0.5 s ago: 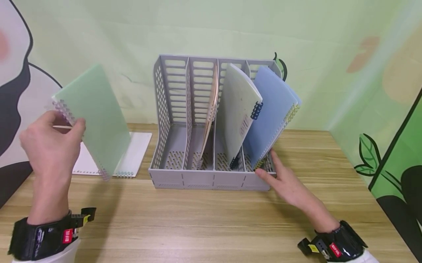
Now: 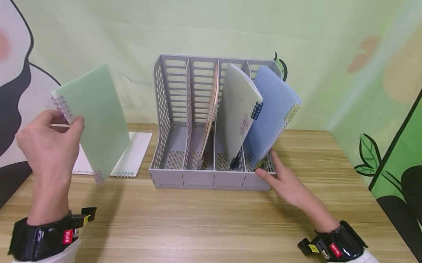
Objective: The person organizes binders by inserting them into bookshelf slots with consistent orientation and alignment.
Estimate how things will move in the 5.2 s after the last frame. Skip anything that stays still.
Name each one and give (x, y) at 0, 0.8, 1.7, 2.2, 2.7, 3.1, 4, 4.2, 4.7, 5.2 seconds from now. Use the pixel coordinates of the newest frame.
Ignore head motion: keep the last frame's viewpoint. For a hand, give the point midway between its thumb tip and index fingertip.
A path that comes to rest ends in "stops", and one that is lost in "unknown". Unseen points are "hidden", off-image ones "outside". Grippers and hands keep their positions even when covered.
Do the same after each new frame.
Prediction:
green spiral notebook: (98, 119) (99, 121) (99, 124) (101, 122) (101, 118) (99, 115) (99, 110) (100, 109) stops
left hand: (80, 116) (80, 115) (78, 112) (76, 110) (73, 108) (71, 107) (72, 107) (73, 107) (71, 108) (70, 110)

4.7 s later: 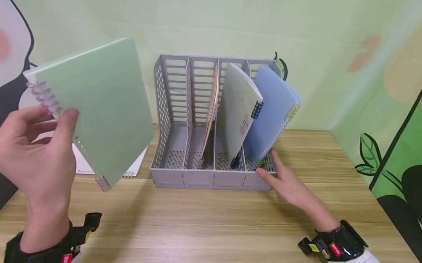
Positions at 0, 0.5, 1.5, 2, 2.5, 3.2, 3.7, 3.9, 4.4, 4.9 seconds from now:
green spiral notebook: (101, 107) (101, 106) (114, 104) (121, 102) (132, 100) (147, 96) (156, 94) (159, 94) (166, 93) (172, 93)
left hand: (72, 108) (70, 110) (81, 112) (85, 110) unknown

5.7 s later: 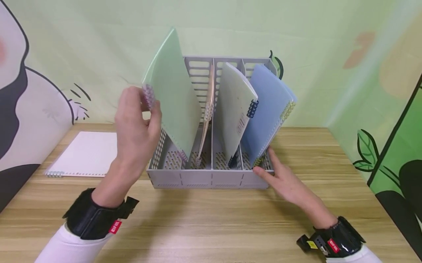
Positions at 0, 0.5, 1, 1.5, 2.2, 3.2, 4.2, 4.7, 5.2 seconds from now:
green spiral notebook: (175, 94) (180, 98) (185, 102) (186, 105) (191, 110) (195, 112) (202, 114) stops

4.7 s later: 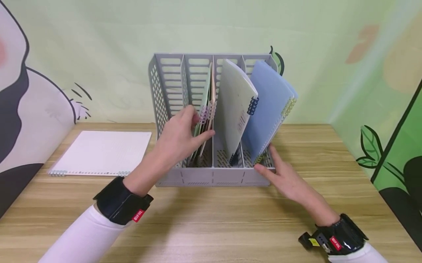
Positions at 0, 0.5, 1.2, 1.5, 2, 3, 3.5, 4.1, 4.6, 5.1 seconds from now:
left hand: (204, 129) (196, 134) (179, 132) (174, 132) (170, 131) (162, 130) (156, 129) (148, 131) (144, 134) (142, 138)

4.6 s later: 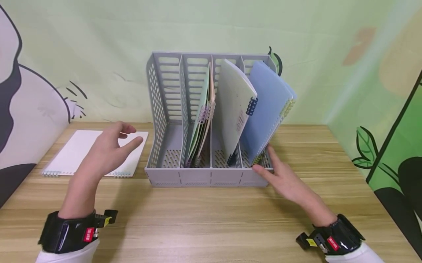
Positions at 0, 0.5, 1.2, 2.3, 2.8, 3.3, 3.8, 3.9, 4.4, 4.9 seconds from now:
left hand: (142, 134) (139, 138) (133, 150) (130, 159) (126, 163) (127, 165) (129, 170) (130, 171) (131, 169) (133, 165)

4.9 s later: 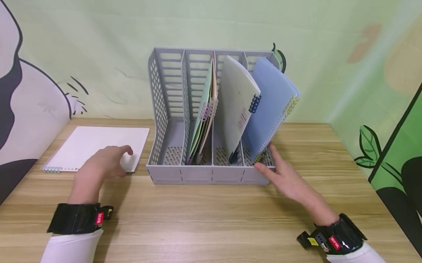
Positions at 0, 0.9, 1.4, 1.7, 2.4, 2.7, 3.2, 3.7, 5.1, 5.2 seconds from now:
white spiral notebook: (96, 147) (95, 148) (94, 146) (93, 145) (82, 139) (80, 139) (74, 141) (71, 146) (115, 117) (116, 116)
left hand: (134, 162) (135, 158) (128, 157) (128, 158) (120, 148) (117, 145) (114, 141) (115, 137) (116, 127) (115, 127)

